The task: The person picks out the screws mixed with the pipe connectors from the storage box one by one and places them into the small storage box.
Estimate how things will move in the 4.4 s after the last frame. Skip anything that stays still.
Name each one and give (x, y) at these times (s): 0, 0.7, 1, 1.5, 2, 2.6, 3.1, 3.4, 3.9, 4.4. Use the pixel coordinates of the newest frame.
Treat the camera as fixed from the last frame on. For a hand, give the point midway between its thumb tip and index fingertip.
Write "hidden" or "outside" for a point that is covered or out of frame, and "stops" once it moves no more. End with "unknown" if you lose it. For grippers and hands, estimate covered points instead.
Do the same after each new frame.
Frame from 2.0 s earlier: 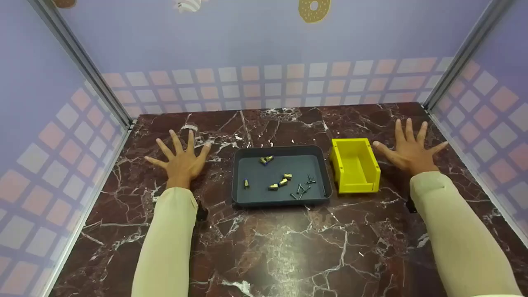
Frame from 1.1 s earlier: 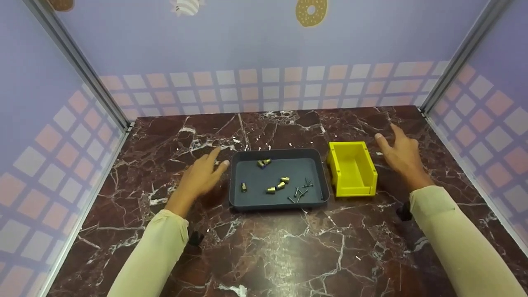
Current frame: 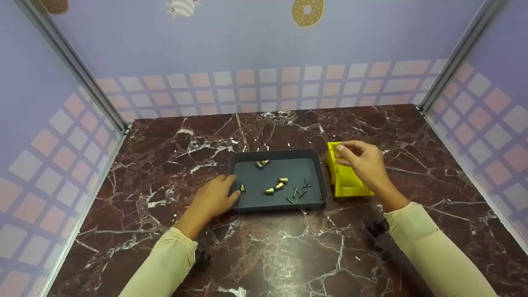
right hand: (335, 143) (320, 153) (318, 155) (312, 158) (309, 162) (302, 167) (298, 171) (298, 175) (297, 178) (296, 184)

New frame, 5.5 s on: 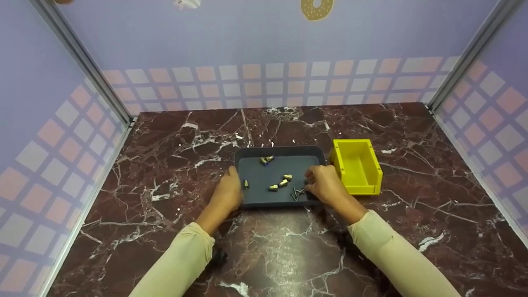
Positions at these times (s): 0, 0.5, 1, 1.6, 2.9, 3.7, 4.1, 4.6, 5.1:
dark metal screw: hidden hidden (309, 181) (313, 177) (355, 155) (350, 175) stops
right hand: (303, 178) (303, 180) (306, 176) (313, 172) (357, 149) (357, 149) (356, 149) (343, 151) (321, 161)

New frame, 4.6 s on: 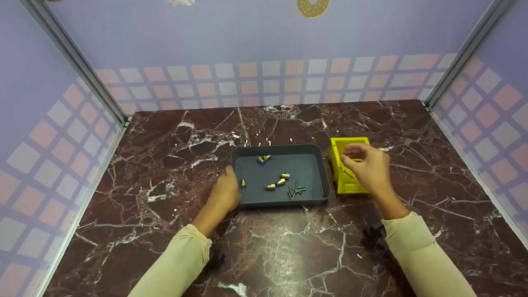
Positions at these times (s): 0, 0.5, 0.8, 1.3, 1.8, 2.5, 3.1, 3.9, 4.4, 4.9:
dark metal screw: (300, 190) (300, 190) (300, 190) (300, 190) (300, 190) (300, 189) (299, 188) (301, 183) (315, 170) (337, 155)
right hand: (341, 150) (318, 159) (310, 164) (303, 170) (299, 176) (298, 178) (298, 183) (301, 176) (315, 166) (337, 151)

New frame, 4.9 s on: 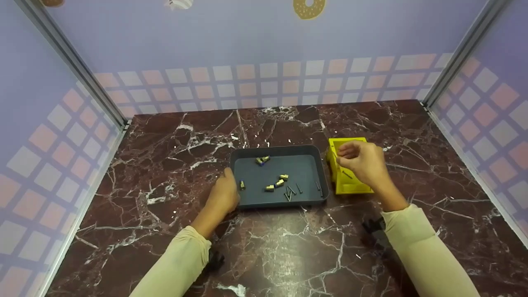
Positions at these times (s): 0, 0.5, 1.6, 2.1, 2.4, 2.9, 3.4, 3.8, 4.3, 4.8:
dark metal screw: (335, 156) (350, 153) (342, 168) stops
right hand: (335, 152) (349, 151) (345, 151) (329, 156) (318, 160) (303, 166) (297, 171) (294, 174) (295, 179) (297, 179)

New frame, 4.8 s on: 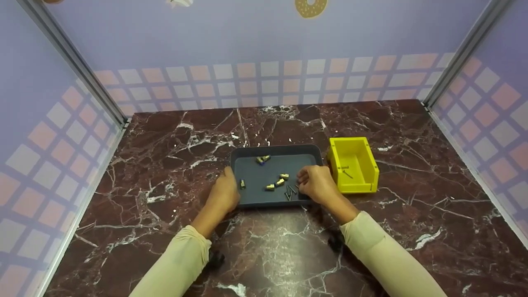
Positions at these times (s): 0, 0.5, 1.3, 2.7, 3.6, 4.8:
dark metal screw: (299, 186) (298, 183) (313, 166) (352, 153) (348, 168) (348, 168)
right hand: (298, 178) (298, 175) (314, 160) (352, 147) (354, 147) (317, 162)

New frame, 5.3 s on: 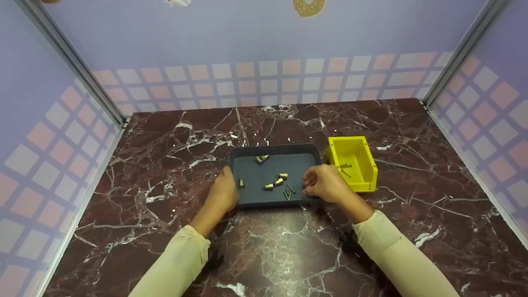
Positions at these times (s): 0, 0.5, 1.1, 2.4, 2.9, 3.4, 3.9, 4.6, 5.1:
dark metal screw: (291, 190) (291, 190) (293, 191) (318, 173) (347, 158) (355, 155) (346, 165) (346, 165) hidden
right hand: (300, 184) (293, 189) (293, 186) (316, 160) (344, 143) (354, 140) (354, 140) (343, 142) (318, 160)

